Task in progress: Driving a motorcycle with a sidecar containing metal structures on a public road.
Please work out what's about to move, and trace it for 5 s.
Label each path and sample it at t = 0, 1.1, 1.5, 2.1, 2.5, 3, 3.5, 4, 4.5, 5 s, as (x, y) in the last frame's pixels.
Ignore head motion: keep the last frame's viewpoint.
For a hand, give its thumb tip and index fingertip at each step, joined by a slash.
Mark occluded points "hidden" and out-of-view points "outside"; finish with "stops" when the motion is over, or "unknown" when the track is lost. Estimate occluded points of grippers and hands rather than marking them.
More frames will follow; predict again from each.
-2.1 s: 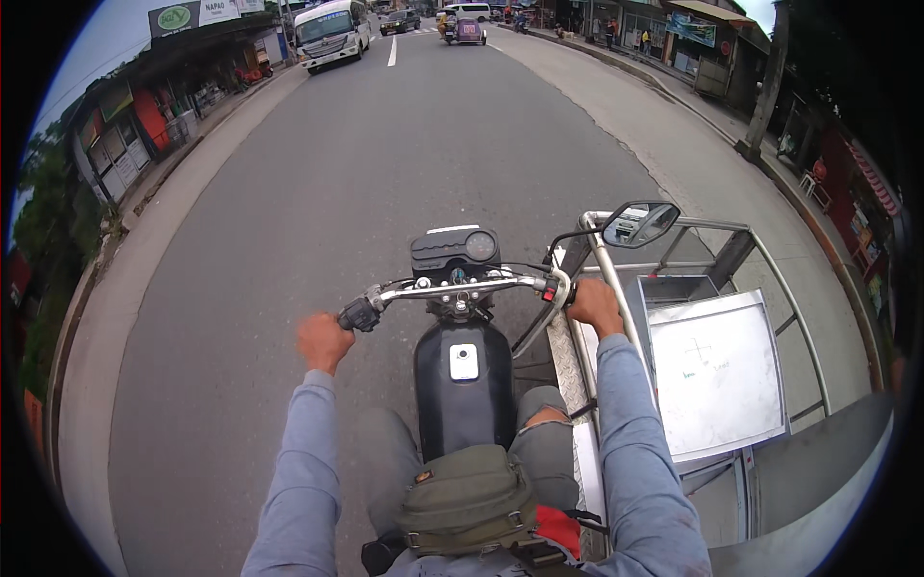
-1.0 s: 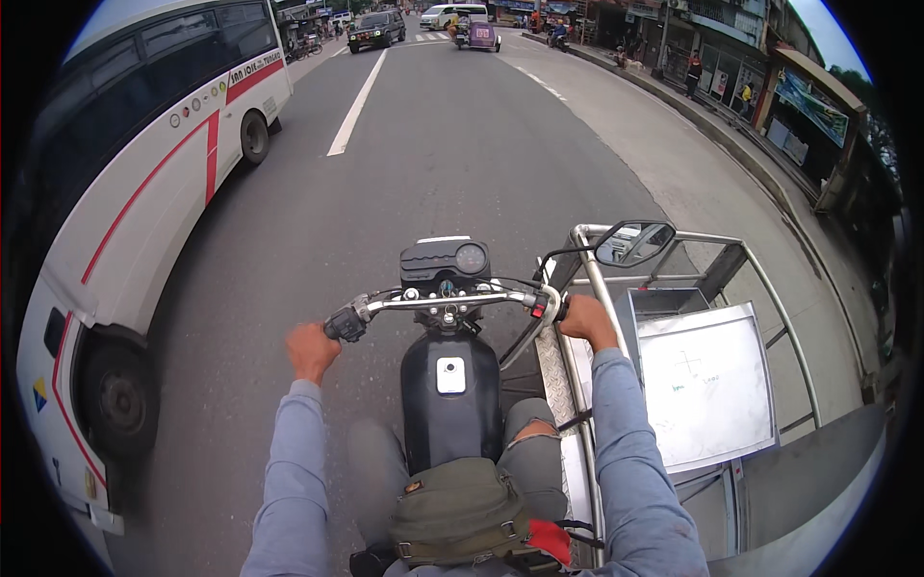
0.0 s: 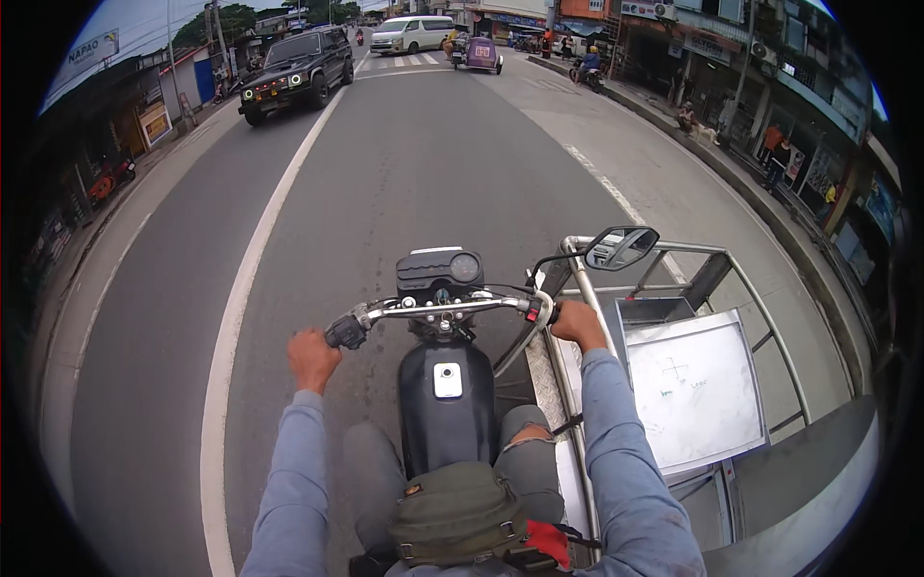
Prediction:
right hand: (557, 318)/(556, 309) (558, 323)/(558, 313) (557, 318)/(561, 313) (560, 318)/(563, 313) (555, 323)/(557, 313) (557, 325)/(560, 318) (557, 325)/(559, 317) (554, 323)/(561, 313) (550, 328)/(560, 319) (542, 330)/(545, 320)

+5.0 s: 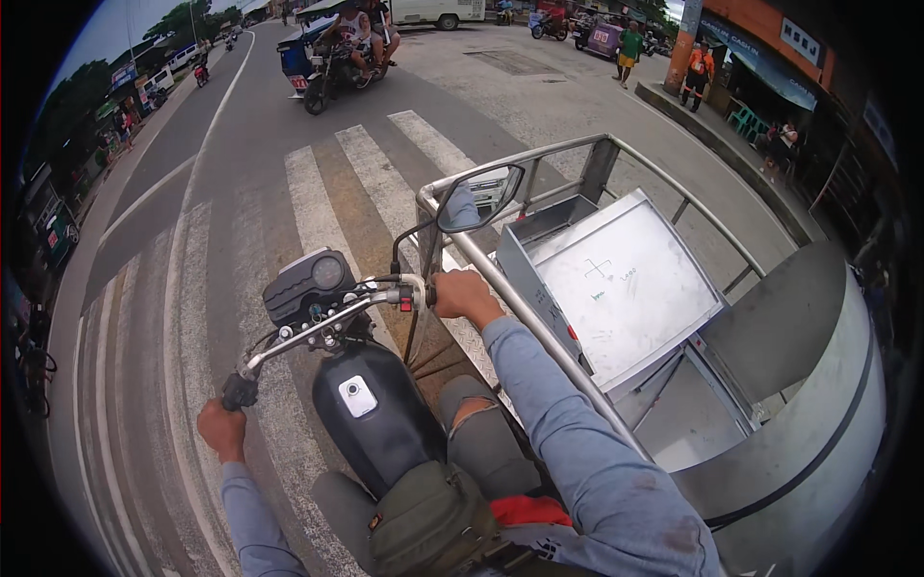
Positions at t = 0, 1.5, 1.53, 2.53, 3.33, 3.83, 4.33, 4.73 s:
right hand: (443, 299)/(442, 287) (456, 313)/(456, 300) (453, 312)/(453, 300) (450, 311)/(450, 295) (452, 308)/(452, 292) (452, 307)/(452, 289) (455, 300)/(455, 284) (454, 298)/(449, 281)

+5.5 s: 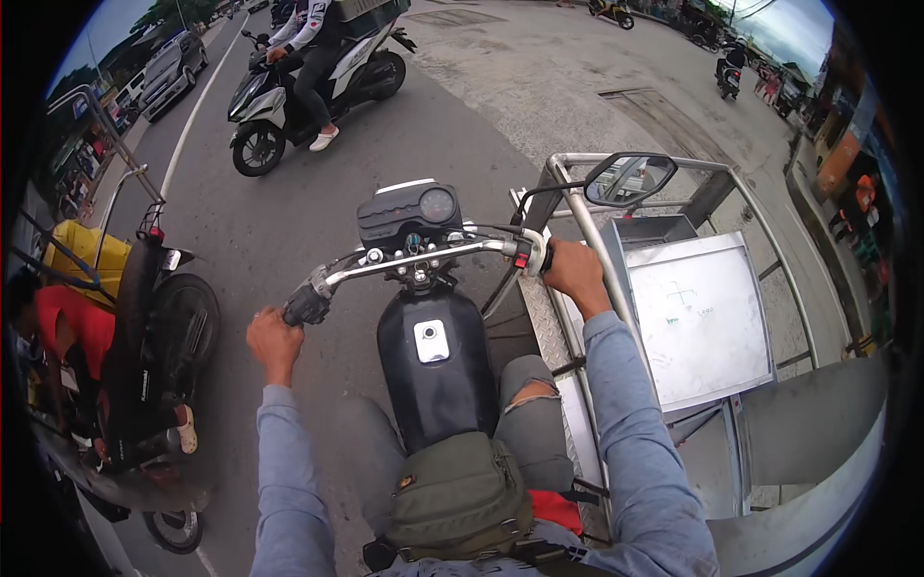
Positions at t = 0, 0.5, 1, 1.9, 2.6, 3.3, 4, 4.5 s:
left hand: (287, 322)/(283, 312) (293, 335)/(285, 328) (292, 344)/(284, 339) (300, 344)/(292, 339) (289, 339)/(282, 332) (291, 334)/(281, 324) (305, 318)/(297, 310) (296, 323)/(289, 318)
right hand: (547, 263)/(549, 248) (542, 252)/(542, 237) (536, 247)/(538, 233) (543, 237)/(543, 223) (543, 254)/(545, 237) (543, 259)/(545, 244) (549, 240)/(552, 227) (548, 264)/(555, 248)

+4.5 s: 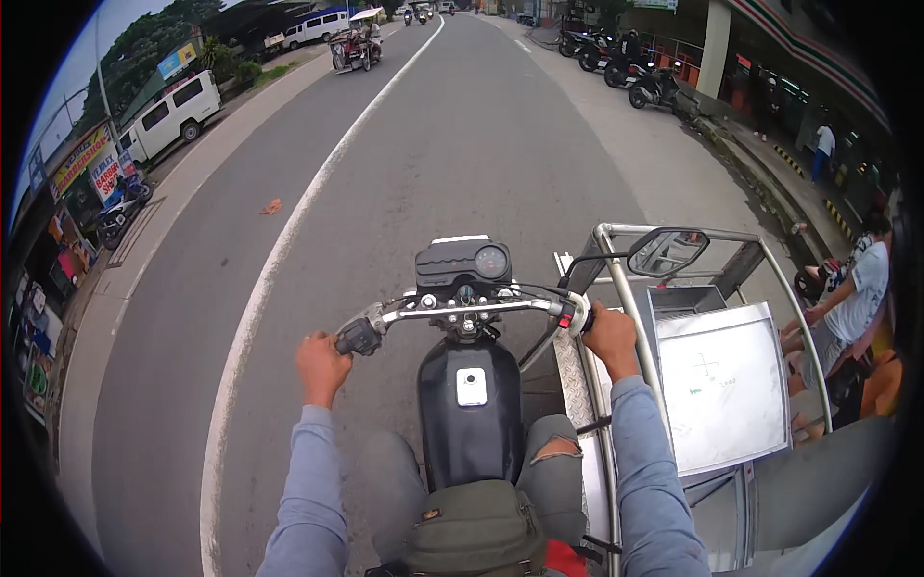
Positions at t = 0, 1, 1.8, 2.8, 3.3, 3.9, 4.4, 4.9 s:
left hand: (344, 350)/(338, 344) (322, 350)/(313, 337) (321, 351)/(310, 337) (340, 359)/(331, 352) (339, 362)/(330, 350) (343, 360)/(335, 349) (353, 366)/(342, 357) (355, 371)/(341, 360)
right hand: (589, 326)/(596, 312) (577, 320)/(581, 312) (574, 322)/(577, 313) (584, 321)/(587, 307) stops

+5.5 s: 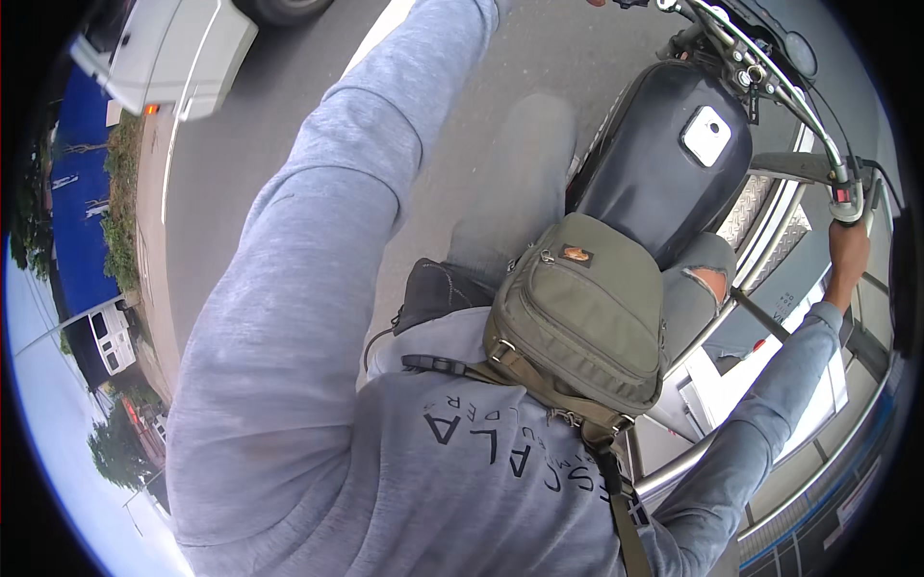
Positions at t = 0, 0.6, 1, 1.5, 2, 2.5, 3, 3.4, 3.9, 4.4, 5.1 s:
black motorcycle with metal sidecar: (705, 133) (700, 134) (690, 131) stops
left hand: outside (573, 8)/outside (445, 231)/(426, 201) (444, 274)/(452, 275) (434, 279)/(445, 276) (406, 272)/(421, 261) (415, 291)/(444, 255) (427, 298)/(443, 257) (425, 313)/(458, 290) (435, 317)/(460, 289) (433, 313)/(452, 287)
right hand: (839, 204)/(849, 209) (823, 203)/(832, 214) (824, 208)/(832, 211) (820, 207)/(831, 206) (825, 207)/(832, 201) (823, 210)/(831, 203) (820, 203)/(830, 201) (825, 207)/(832, 200) stops

